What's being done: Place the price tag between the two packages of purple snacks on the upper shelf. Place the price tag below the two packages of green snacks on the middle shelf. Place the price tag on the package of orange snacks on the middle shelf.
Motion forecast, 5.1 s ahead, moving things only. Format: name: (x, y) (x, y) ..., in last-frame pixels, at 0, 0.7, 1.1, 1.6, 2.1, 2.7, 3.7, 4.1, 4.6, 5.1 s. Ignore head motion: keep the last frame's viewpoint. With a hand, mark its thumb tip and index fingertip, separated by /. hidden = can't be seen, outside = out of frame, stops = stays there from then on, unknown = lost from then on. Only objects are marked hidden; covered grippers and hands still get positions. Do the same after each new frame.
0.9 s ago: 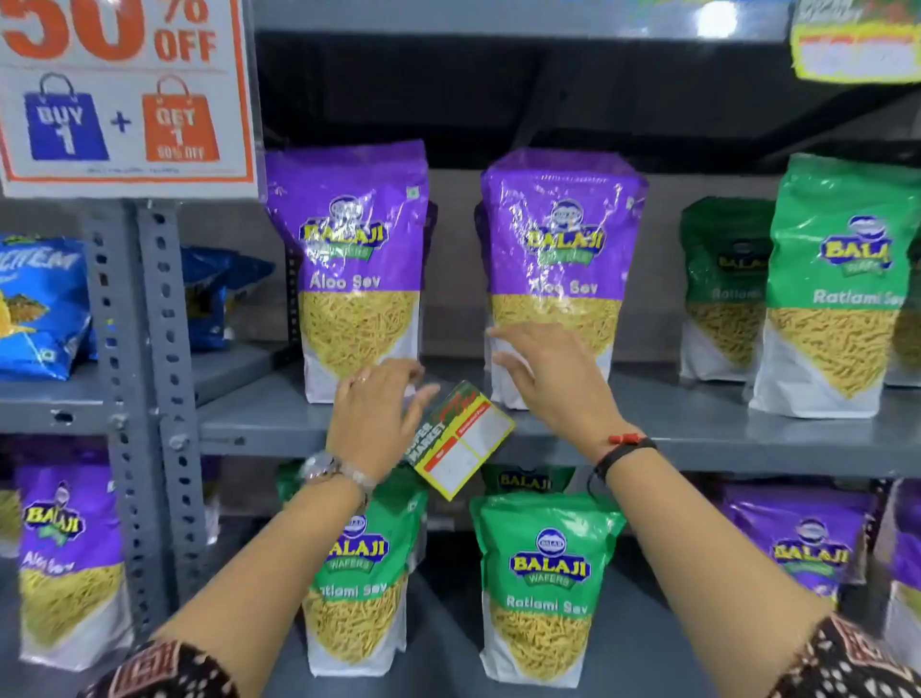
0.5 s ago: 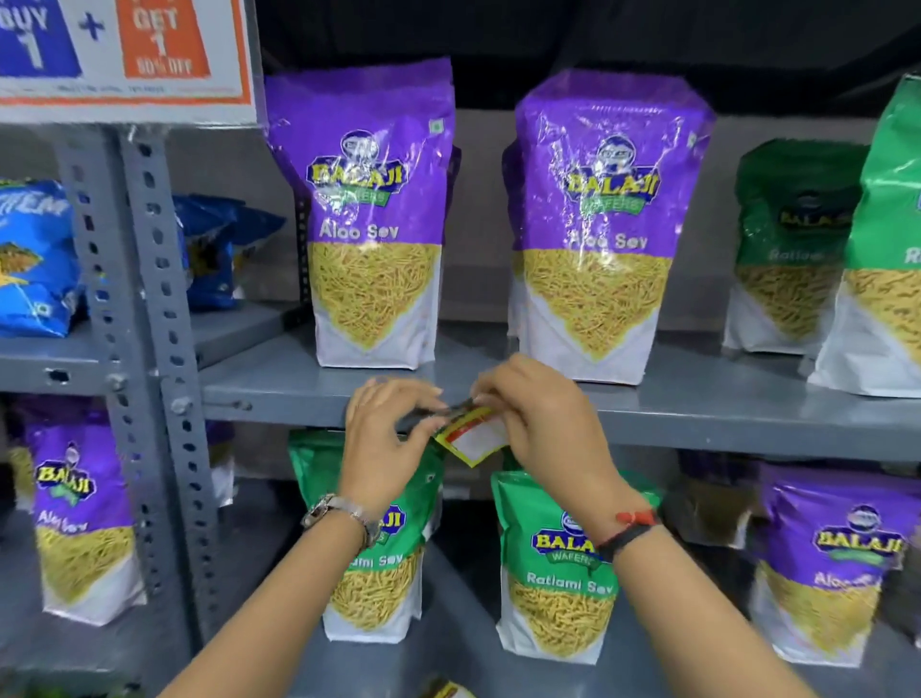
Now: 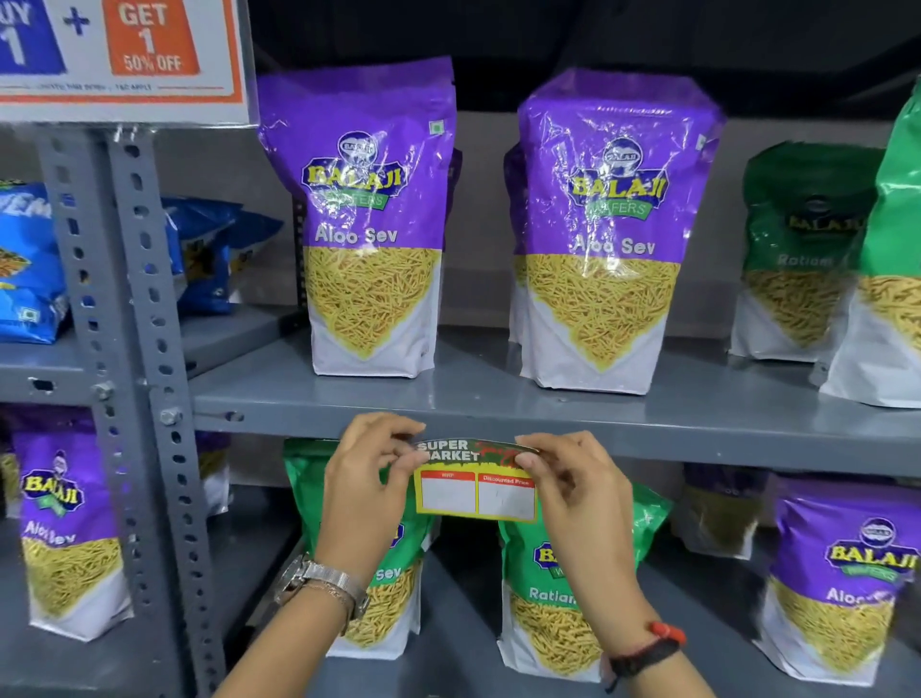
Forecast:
yellow and green price tag: (475, 479) (466, 459) (465, 454) (467, 452) (467, 452) (467, 452) (467, 452) (467, 452) hidden hidden
left hand: (419, 448)/(433, 437) (415, 422)/(422, 428) (419, 411)/(408, 415) (367, 635)/(366, 628) outside outside outside (445, 678)/(436, 686) outside outside
right hand: (521, 453)/(509, 439) (517, 429)/(517, 439) (514, 420)/(536, 417) (459, 655)/(456, 633) outside outside outside outside outside outside

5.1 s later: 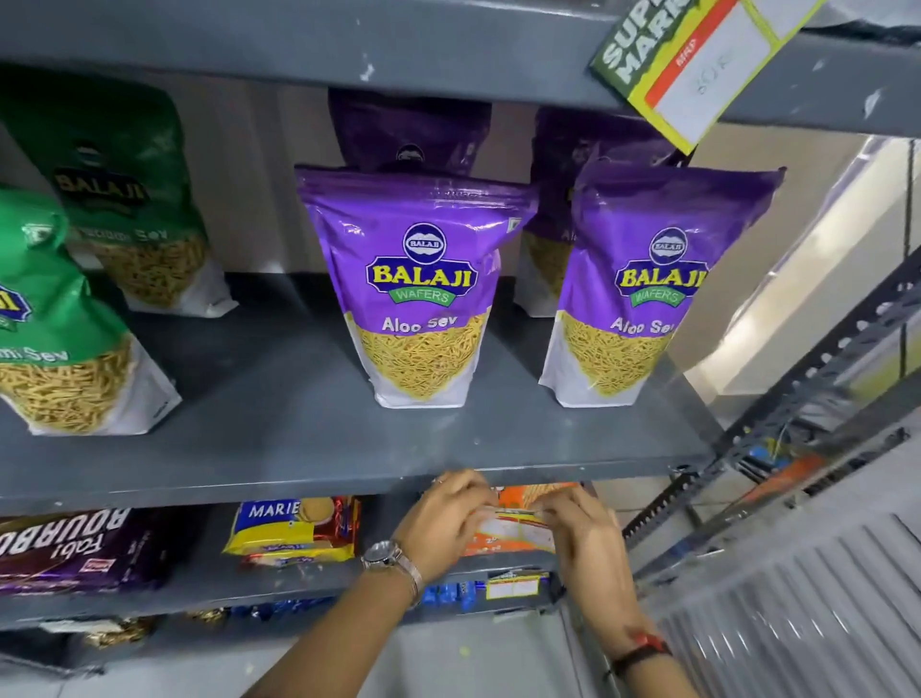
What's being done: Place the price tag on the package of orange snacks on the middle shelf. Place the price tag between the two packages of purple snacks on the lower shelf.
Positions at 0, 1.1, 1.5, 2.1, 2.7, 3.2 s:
yellow and green price tag: (515, 521) (518, 492) (521, 497) (594, 530) hidden hidden
yellow and green price tag: (705, 55) (705, 55) (705, 55) (713, 13) (743, 149) (643, 191)
left hand: (486, 500)/(496, 491) (473, 472)/(479, 479) (476, 471)/(470, 451) (625, 16)/outside (627, 28)/(669, 19) (594, 100)/(626, 90)
right hand: (553, 521)/(531, 512) (562, 473)/(553, 478) (550, 466)/(573, 461) outside outside (740, 132)/(795, 111)

